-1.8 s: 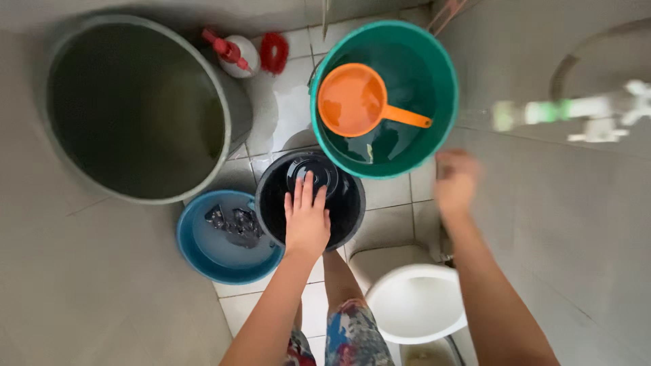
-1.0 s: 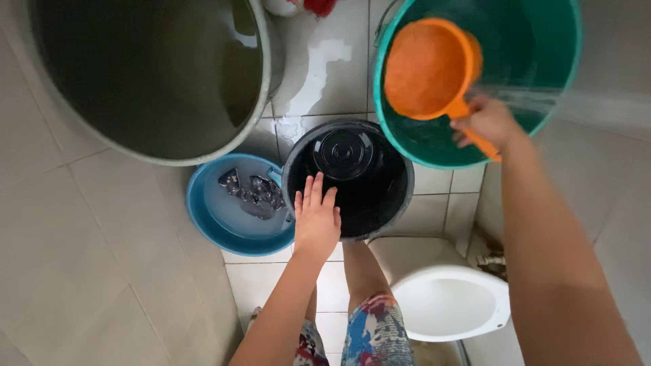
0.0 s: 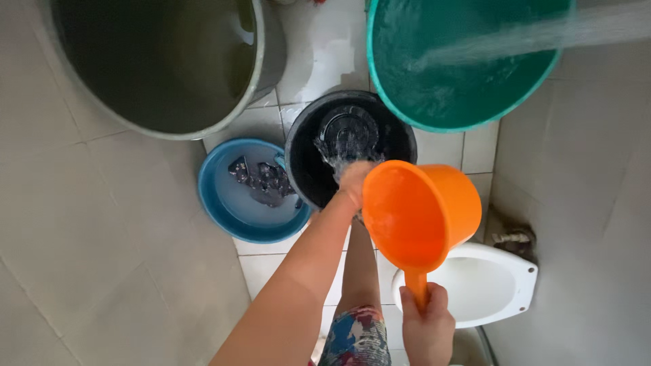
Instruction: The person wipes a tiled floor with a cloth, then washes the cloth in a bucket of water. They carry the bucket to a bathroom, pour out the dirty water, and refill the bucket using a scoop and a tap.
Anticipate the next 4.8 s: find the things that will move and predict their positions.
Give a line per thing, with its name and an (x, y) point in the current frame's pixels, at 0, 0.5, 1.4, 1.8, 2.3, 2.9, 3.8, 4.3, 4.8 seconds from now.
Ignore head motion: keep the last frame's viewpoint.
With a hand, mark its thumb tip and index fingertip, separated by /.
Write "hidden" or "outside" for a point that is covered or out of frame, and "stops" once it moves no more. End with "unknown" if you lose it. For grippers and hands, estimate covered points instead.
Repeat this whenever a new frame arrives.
orange plastic water scoop: (419, 215) (418, 202) (454, 73) (419, 47) (419, 47) (419, 47) (419, 47) (419, 47) (413, 58)
black plastic bucket: (349, 153) (349, 153) (353, 156) (348, 156) (341, 167) (322, 171) (320, 163) (334, 154) (291, 158)
left hand: (379, 177)/(375, 175) (367, 169)/(368, 164) (322, 212)/(332, 199) (330, 217)/(333, 210) (331, 204)/(340, 189) (319, 167)/(327, 159) (330, 195)/(337, 184) (329, 219)/(333, 215) (330, 189)/(335, 172)
right hand: (405, 290)/(423, 288) (397, 282)/(419, 282) (443, 148)/(464, 144) (380, 218)/(364, 190) (386, 195)/(377, 191) (372, 161)/(364, 156) (383, 186)/(374, 182) (387, 219)/(378, 202) (427, 115)/(450, 105)

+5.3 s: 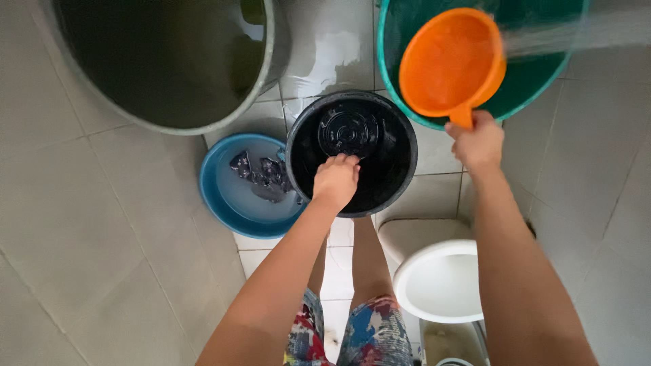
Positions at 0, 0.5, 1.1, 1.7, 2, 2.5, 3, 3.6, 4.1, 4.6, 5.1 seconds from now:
orange plastic water scoop: (452, 63) (439, 131) (414, 134) (371, 159) (376, 149) (426, 93) (475, 71) (441, 133) (472, 69) (437, 56) (437, 56)
left hand: (356, 168)/(356, 163) (374, 133)/(380, 135) (372, 169)/(381, 168) (335, 203)/(297, 163) (339, 191)/(301, 150) (356, 148)/(349, 141) (329, 184)/(339, 170) (375, 143)/(379, 140) (344, 170)/(349, 155) (311, 200)/(316, 187) (313, 191)/(319, 185)
right hand: (450, 125)/(463, 118) (440, 222)/(461, 212) (412, 211)/(418, 195) (382, 134)/(371, 121) (379, 139)/(370, 121) (405, 162)/(414, 148) (460, 120)/(475, 106) (447, 219)/(466, 203) (471, 121)/(477, 112) (373, 220)/(364, 200) (388, 197)/(379, 191)

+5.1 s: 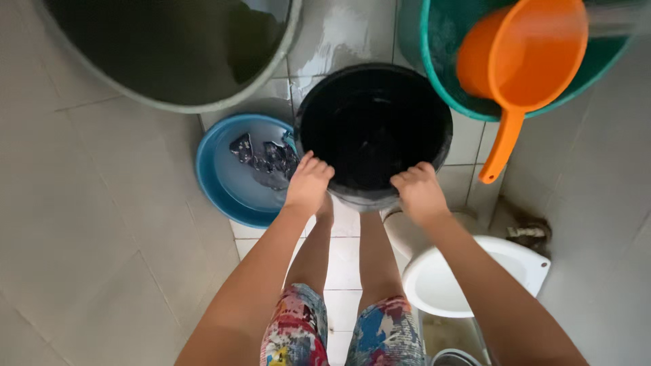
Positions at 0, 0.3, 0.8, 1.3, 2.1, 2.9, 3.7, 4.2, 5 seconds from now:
orange plastic water scoop: (527, 53) (527, 53) (527, 53) (527, 53) (527, 53) (527, 53) (525, 34) (508, 41) outside
black plastic bucket: (373, 137) (376, 162) (376, 166) (381, 171) (390, 178) (376, 147) (376, 155) stops
left hand: (322, 181)/(329, 174) (318, 150)/(327, 136) (317, 127)/(326, 116) (318, 134)/(328, 121) (323, 140)/(333, 128) (335, 207)/(338, 199) (333, 188)/(333, 154) (347, 191)/(338, 152) (362, 197)/(363, 147)
right hand: (406, 191)/(396, 183) (412, 161)/(399, 152) (417, 140)/(400, 128) (421, 144)/(403, 131) (425, 154)/(409, 141) (408, 209)/(401, 194) (514, 102)/(540, 96) (495, 97)/(497, 97) (514, 259)/(514, 256)

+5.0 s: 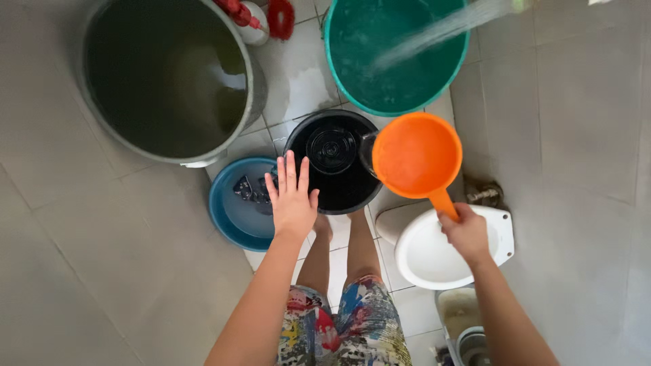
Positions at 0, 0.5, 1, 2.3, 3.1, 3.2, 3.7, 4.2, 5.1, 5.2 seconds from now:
orange plastic water scoop: (417, 155) (429, 163) (396, 163) (378, 82) (395, 152) (395, 160) (403, 156) (390, 160) (381, 94) (382, 90)
left hand: (316, 191)/(305, 158) (319, 193)/(308, 159) (318, 195)/(307, 162) (313, 201)/(293, 168) (314, 194)/(301, 158) (313, 193)/(298, 158) (314, 200)/(300, 166) (317, 200)/(302, 166) (310, 196)/(291, 167) (310, 194)/(291, 166)
right hand: (440, 212)/(444, 212) (422, 223)/(431, 226) (402, 231)/(408, 228) (412, 113)/(417, 120) (431, 205)/(438, 204) (428, 209)/(440, 206) (412, 216)/(421, 216) (408, 217)/(417, 207) (415, 122)/(417, 124) (418, 115)/(420, 123)

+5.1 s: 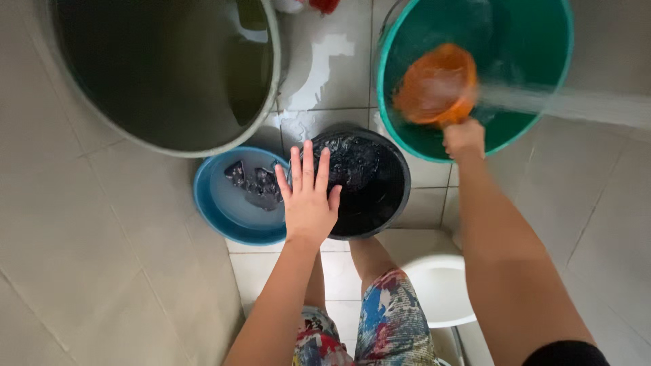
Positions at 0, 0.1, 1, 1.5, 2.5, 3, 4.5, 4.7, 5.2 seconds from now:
orange plastic water scoop: (437, 86) (445, 81) (441, 153) (437, 166) (472, 80) (424, 83) (437, 180) (428, 180) (495, 113)
left hand: (338, 188)/(325, 150) (338, 186)/(325, 148) (345, 194)/(324, 148) (329, 206)/(318, 168) (342, 199)/(329, 159) (329, 193)/(311, 155) (332, 199)/(317, 160) (333, 198)/(319, 158) (343, 193)/(325, 154)
right hand: (450, 129)/(449, 131) (458, 121)/(456, 131) (461, 221)/(467, 221) (431, 233)/(441, 235) (464, 140)/(475, 129) (433, 123)/(437, 129) (424, 243)/(432, 245) (416, 248)/(424, 247) (459, 189)/(472, 186)

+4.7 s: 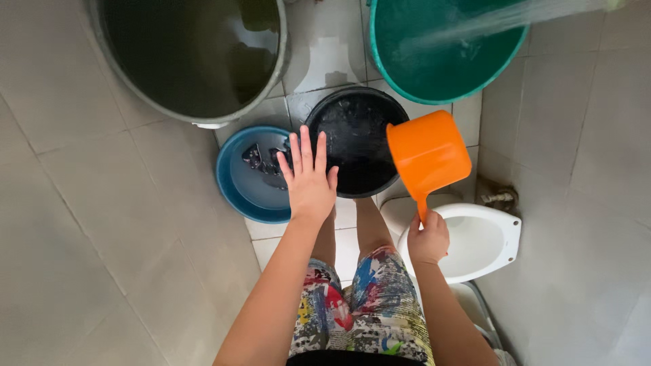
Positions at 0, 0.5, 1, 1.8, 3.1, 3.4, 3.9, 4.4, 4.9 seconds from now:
orange plastic water scoop: (428, 151) (492, 83) (448, 60) (457, 87) (407, 159) (480, 104) (450, 66) (436, 87) (423, 141)
left hand: (335, 169)/(321, 133) (343, 165)/(325, 129) (333, 164)/(312, 132) (335, 160)/(318, 126) (331, 179)/(320, 146) (333, 179)/(321, 145) (331, 178)/(315, 147) (330, 175)/(314, 144) (344, 174)/(330, 138)
right hand: (417, 215)/(424, 214) (456, 159)/(469, 155) (446, 102)/(457, 100) (472, 154)/(468, 156) (411, 220)/(418, 217) (442, 177)/(455, 175) (445, 109)/(449, 105) (456, 143)/(456, 141) (433, 209)/(442, 204)

